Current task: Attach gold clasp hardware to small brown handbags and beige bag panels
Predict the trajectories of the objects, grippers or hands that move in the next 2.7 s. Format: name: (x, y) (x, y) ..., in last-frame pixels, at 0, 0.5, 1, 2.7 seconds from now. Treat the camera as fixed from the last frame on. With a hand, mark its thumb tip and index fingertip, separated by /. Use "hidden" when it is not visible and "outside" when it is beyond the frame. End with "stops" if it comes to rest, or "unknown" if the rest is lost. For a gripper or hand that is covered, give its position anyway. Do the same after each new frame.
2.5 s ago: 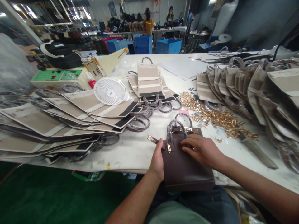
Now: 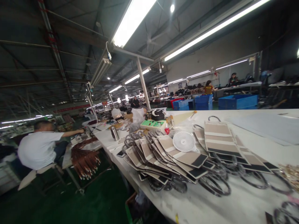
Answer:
brown handbag panel with beige lining: hidden outside outside (226, 127)

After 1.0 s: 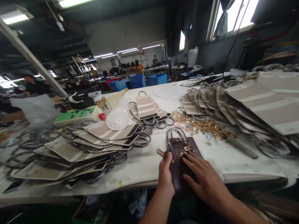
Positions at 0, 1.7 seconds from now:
brown handbag panel with beige lining: (183, 171) (146, 102)
brown handbag panel with beige lining: (188, 142) (187, 160)
left hand: (171, 152)/(176, 150) (172, 158)/(171, 155)
right hand: (186, 173)/(181, 159) (175, 118)/(175, 118)

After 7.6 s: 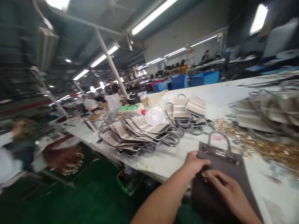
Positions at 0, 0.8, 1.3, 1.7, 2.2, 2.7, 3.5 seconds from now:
small gold clasp: (205, 175) (217, 165) (223, 157) (229, 159) (225, 159) (225, 157) (224, 156)
left hand: (214, 156)/(213, 156) (207, 159)/(208, 157) (200, 148)/(207, 150) (198, 148)/(215, 155) (199, 148)/(218, 157) stops
right hand: (211, 176)/(211, 181) (222, 166)/(220, 168) (227, 159)/(225, 157) (230, 160)/(228, 160) (227, 160)/(221, 157) (228, 161)/(220, 152) (228, 159)/(219, 150)

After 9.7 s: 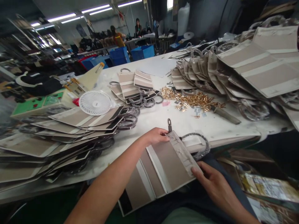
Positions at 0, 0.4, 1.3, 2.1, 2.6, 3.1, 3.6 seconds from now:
brown handbag panel with beige lining: (156, 169) (157, 167) (155, 169) (150, 167) (148, 160) (150, 151) (154, 149)
left hand: (171, 140)/(171, 138) (170, 144)/(172, 143) (172, 153)/(172, 142) (166, 152)/(170, 141) (166, 150)/(170, 139) (164, 150)/(169, 139) (165, 148)/(167, 140)
right hand: (192, 167)/(188, 170) (191, 169)/(196, 179) (180, 144)/(174, 138) (178, 144)/(171, 138) (180, 141)/(174, 134) (201, 113)/(198, 110) (197, 104)/(197, 100)

